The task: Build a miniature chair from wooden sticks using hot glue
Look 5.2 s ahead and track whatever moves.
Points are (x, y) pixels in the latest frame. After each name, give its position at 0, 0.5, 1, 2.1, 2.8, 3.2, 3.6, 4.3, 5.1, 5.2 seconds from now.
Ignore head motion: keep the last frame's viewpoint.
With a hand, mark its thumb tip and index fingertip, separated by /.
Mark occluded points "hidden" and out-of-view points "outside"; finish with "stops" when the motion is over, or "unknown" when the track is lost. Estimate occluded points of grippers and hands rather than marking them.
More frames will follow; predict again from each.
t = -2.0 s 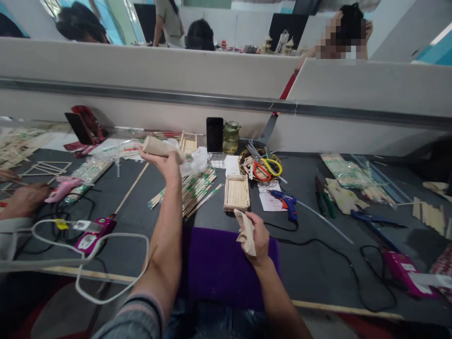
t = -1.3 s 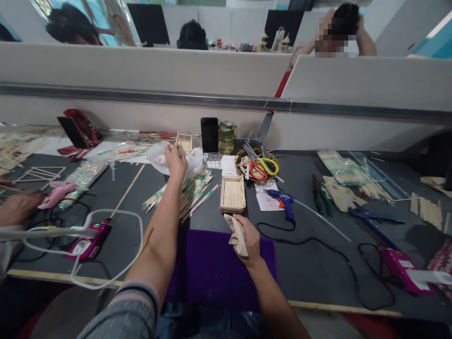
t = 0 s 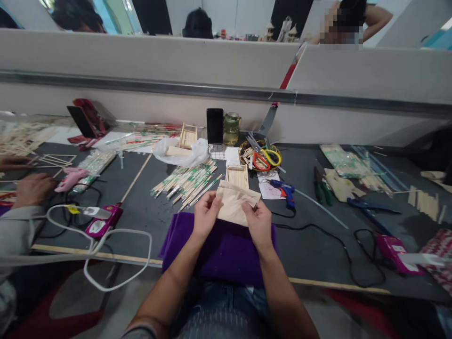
beige paper napkin: (235, 203) (228, 217) (209, 209) hidden (98, 153) stops
miniature wooden stick chair: (237, 178) (237, 178) (237, 178) (237, 178) (237, 178) (235, 183) (236, 183) (234, 176) (233, 167) (233, 167)
left hand: (225, 197)/(222, 197) (227, 209)/(226, 213) (202, 203)/(204, 208) unknown
right hand: (242, 202)/(241, 195) (236, 212)/(233, 208) (226, 213)/(223, 206) (207, 227)/(201, 220) (219, 211)/(212, 208) (245, 187)/(247, 183) (250, 173)/(245, 175) (257, 158)/(253, 160) (263, 155)/(264, 150) (264, 154)/(264, 151)

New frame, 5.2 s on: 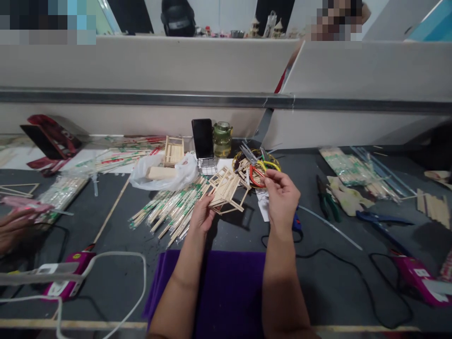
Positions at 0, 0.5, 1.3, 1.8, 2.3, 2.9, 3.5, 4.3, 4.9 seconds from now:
miniature wooden stick chair: (228, 190) (228, 193) (229, 199) (222, 205) (226, 201) (221, 203) (227, 204) stops
yellow and orange scissors bunch: (260, 169) (260, 169) (260, 169) (260, 169) (260, 169) (260, 169) (259, 170) (293, 166) (285, 176)
left hand: (218, 195)/(216, 192) (217, 197)/(218, 193) (198, 184)/(215, 188) (207, 189)/(211, 191) (208, 188)/(209, 186) (213, 191)/(214, 194) (220, 193)/(220, 196) stops
right hand: (265, 177)/(265, 171) (245, 187)/(240, 184) (250, 201)/(248, 194) (235, 208)/(235, 199) (239, 203)/(245, 193) (264, 192)/(261, 189) (263, 178)/(266, 166) (300, 174)/(301, 171) (288, 184)/(290, 180)

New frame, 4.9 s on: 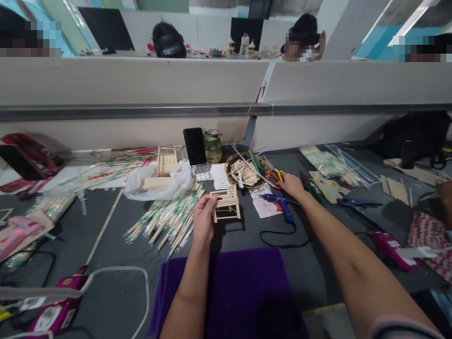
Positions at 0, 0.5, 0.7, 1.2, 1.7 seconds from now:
right hand: (278, 182)/(280, 179) (261, 176)/(263, 177) (263, 176)/(263, 178) (256, 174)/(257, 177) (245, 182)/(247, 181)

